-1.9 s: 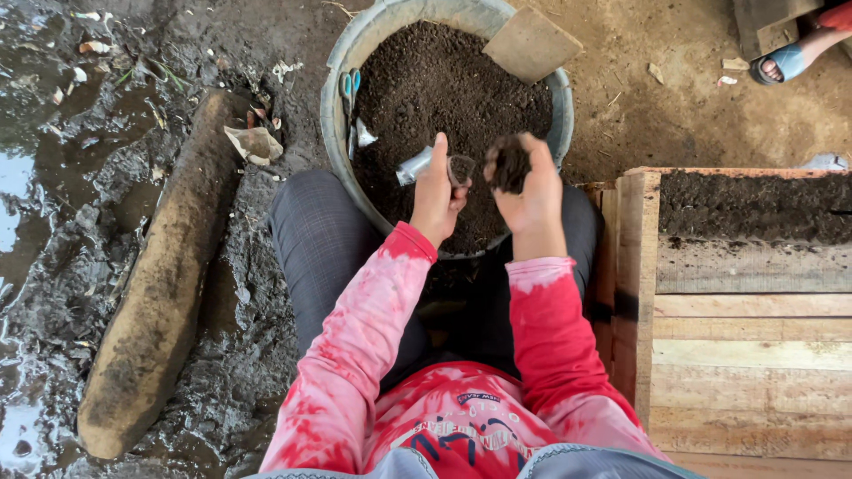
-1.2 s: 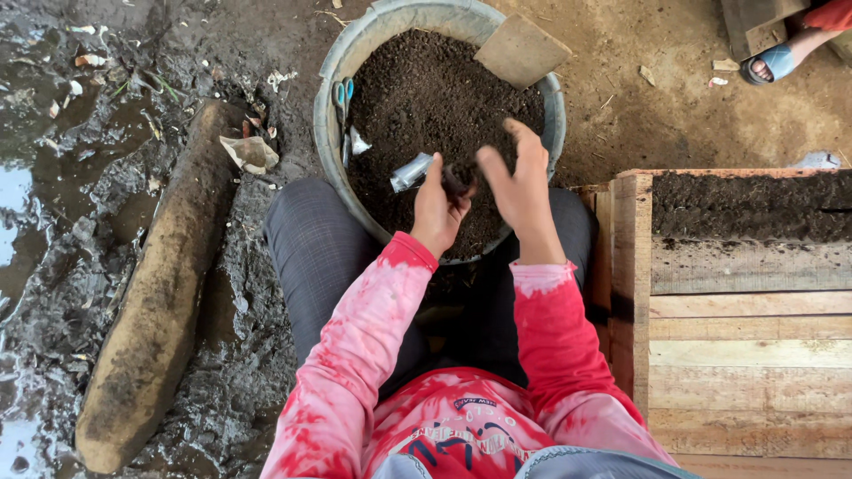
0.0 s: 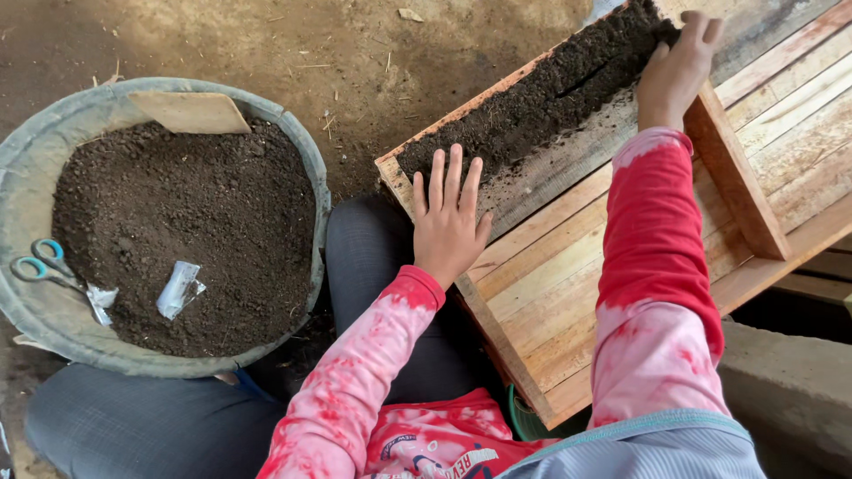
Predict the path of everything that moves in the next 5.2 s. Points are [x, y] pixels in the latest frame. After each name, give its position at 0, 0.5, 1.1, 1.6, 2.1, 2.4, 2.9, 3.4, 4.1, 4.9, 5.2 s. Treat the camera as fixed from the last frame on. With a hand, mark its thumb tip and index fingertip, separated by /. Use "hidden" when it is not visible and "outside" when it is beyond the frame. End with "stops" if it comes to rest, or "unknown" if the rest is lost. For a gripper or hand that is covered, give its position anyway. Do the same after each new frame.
small clear plastic seedling bag: hidden hidden hidden hidden hidden [154, 284] [71, 307] [84, 322] [225, 270] [127, 304] [164, 300]
stack of flat plastic bags: [178, 289] [178, 289] [178, 289] [178, 289] [170, 275] [148, 300] stops
left hand: [489, 213]/[478, 159] [487, 213]/[475, 160] [491, 205]/[464, 158] [244, 253]/[199, 228] [170, 280]/[161, 281] [156, 293]/[150, 299] [96, 300]/[106, 296] [61, 318]/[58, 319] [230, 285]/[227, 269] [85, 301]/[138, 293] [123, 286]/[183, 293]
right hand: [662, 47]/[674, 26] [643, 75]/[670, 47] [631, 104]/[664, 51] [491, 141]/[509, 137] [205, 249]/[215, 236] [212, 270]/[220, 255] [100, 296]/[95, 293] [216, 272]/[225, 272] [200, 238]/[199, 235] [215, 305]/[232, 292] [206, 266]/[221, 270]

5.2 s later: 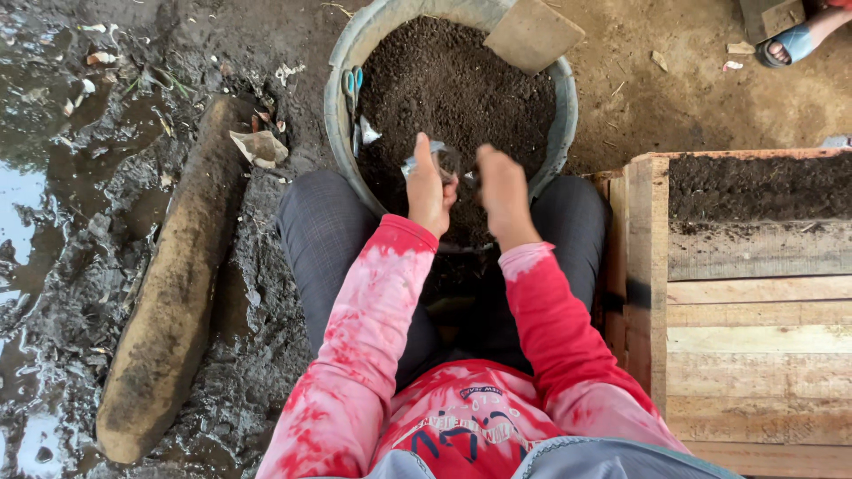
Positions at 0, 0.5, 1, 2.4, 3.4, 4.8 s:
small clear plastic seedling bag: [446, 164] [474, 170] [472, 172] [676, 236] stops
left hand: [424, 136]/[451, 168] [455, 145]/[478, 178] [460, 147]/[470, 163] [516, 185]/[527, 155] [466, 159]/[460, 159] [462, 165]/[465, 154]
right hand: [477, 158]/[479, 169] [508, 125]/[498, 135] [479, 177]/[494, 140] [583, 186]/[585, 179] [487, 155]/[484, 153] [466, 186]/[469, 159]

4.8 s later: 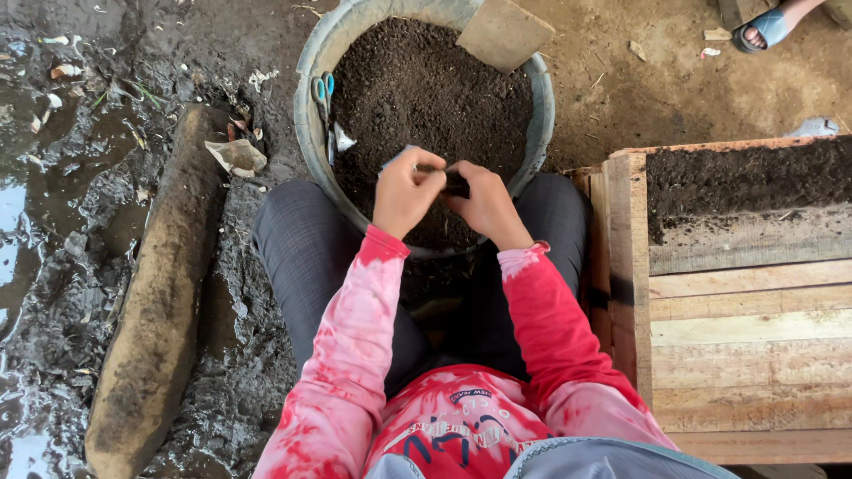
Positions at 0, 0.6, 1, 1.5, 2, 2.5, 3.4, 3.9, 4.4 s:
small clear plastic seedling bag: [445, 181] [426, 166] [451, 184] [496, 175] [677, 228] [672, 230] [662, 235] stops
small clear plastic seedling bag: hidden hidden hidden hidden hidden hidden [410, 155] [408, 152] [397, 143]
left hand: [440, 173]/[443, 161] [405, 141]/[428, 165] [438, 155]/[461, 173] [484, 164]/[493, 164] [646, 271]/[666, 236] [524, 178]/[527, 172] [403, 152]/[404, 161] [405, 162]/[391, 162] [391, 153]/[383, 157]
right hand: [446, 193]/[448, 165] [448, 148]/[443, 161] [497, 131]/[491, 139] [492, 189]/[501, 158] [671, 232]/[693, 219] [620, 200]/[635, 186] [438, 161]/[437, 152] [445, 161]/[442, 154] [408, 141]/[404, 142]

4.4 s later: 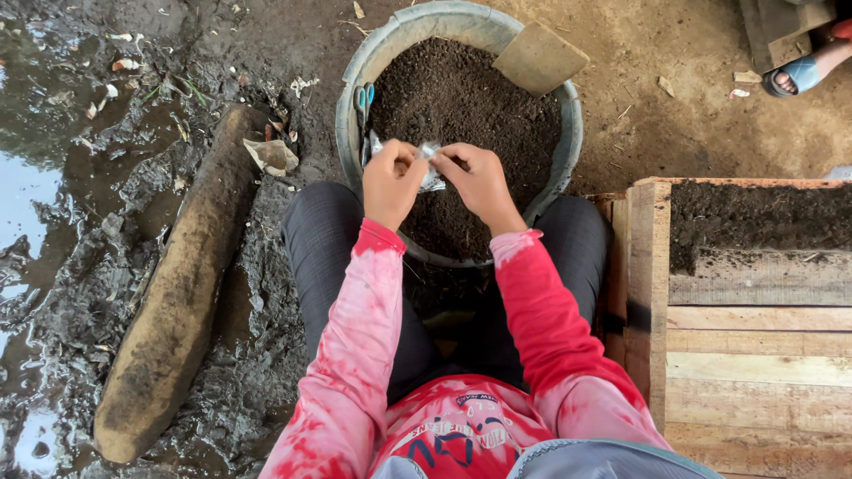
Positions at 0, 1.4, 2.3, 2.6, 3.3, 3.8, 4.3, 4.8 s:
small clear plastic seedling bag: [429, 153] [462, 163] [470, 184] [423, 162] [491, 197] [491, 190] [723, 252] hidden
left hand: [422, 162]/[414, 165] [451, 159]/[455, 158] [448, 157]/[471, 173] [399, 141]/[433, 144] [478, 168]/[497, 201] [479, 172]/[493, 178] [643, 284]/[655, 254] [566, 233]/[579, 200]
right hand: [439, 152]/[434, 153] [482, 161]/[472, 166] [476, 179]/[482, 166] [427, 239]/[450, 204] [550, 145]/[541, 153] [486, 195]/[514, 156] [703, 253]/[733, 245] [698, 247]/[702, 247]

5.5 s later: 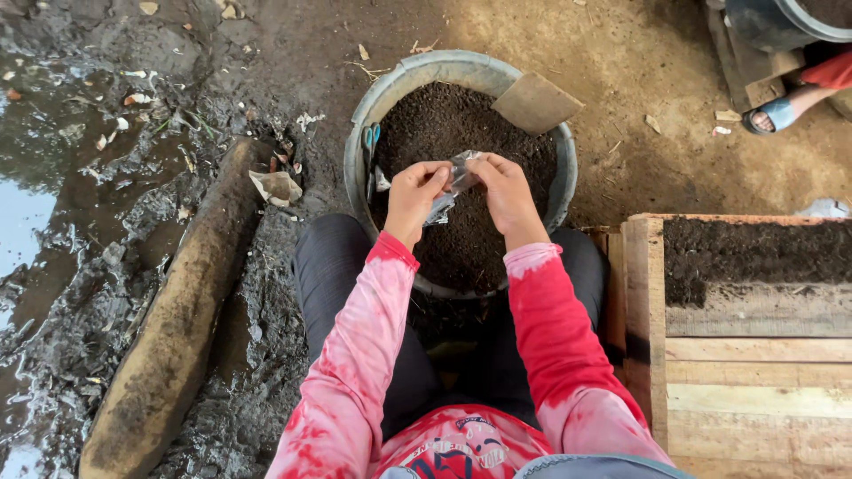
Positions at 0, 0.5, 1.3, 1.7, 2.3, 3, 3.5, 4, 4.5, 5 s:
small clear plastic seedling bag: [461, 170] [458, 184] [444, 168] [482, 206] [488, 218] [461, 214] [486, 227] [509, 222] [715, 291] hidden
left hand: [449, 167]/[446, 159] [453, 183]/[446, 178] [428, 162]/[429, 165] [474, 201]/[478, 198] [480, 230]/[487, 218] [439, 194]/[468, 213] [469, 199]/[492, 233] [500, 206]/[507, 211] [659, 354]/[676, 322] [471, 207]/[471, 209]
right hand: [468, 162]/[467, 166] [466, 178]/[464, 175] [460, 197]/[466, 193] [471, 219]/[477, 215] [499, 219]/[496, 189] [473, 230]/[476, 231] [539, 188]/[528, 196] [507, 232]/[520, 210] [711, 297]/[722, 295] [626, 235]/[633, 226]

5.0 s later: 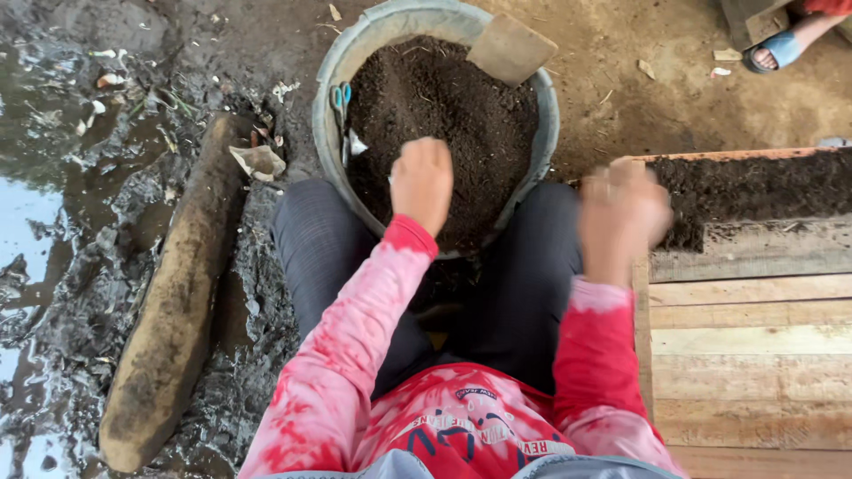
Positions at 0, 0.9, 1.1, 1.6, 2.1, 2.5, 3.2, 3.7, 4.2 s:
small clear plastic seedling bag: hidden [417, 162] [413, 165] [433, 156] [467, 176] [449, 192] [442, 171] [462, 182] [468, 174]
left hand: [445, 161]/[445, 163] [415, 169]/[406, 164] [416, 176]/[413, 150] [420, 156]/[423, 155] [455, 190]/[456, 179] [432, 174]/[437, 166] [420, 154]/[447, 163] [447, 152]/[469, 180] [460, 154]/[472, 161]
right hand: [604, 179]/[612, 169] [427, 168]/[425, 168] [425, 182]/[424, 181] [434, 175]/[445, 173] [495, 139]/[490, 140] [449, 201]/[447, 178] [474, 168]/[486, 168] [514, 132]/[505, 141] [464, 182]/[473, 157]

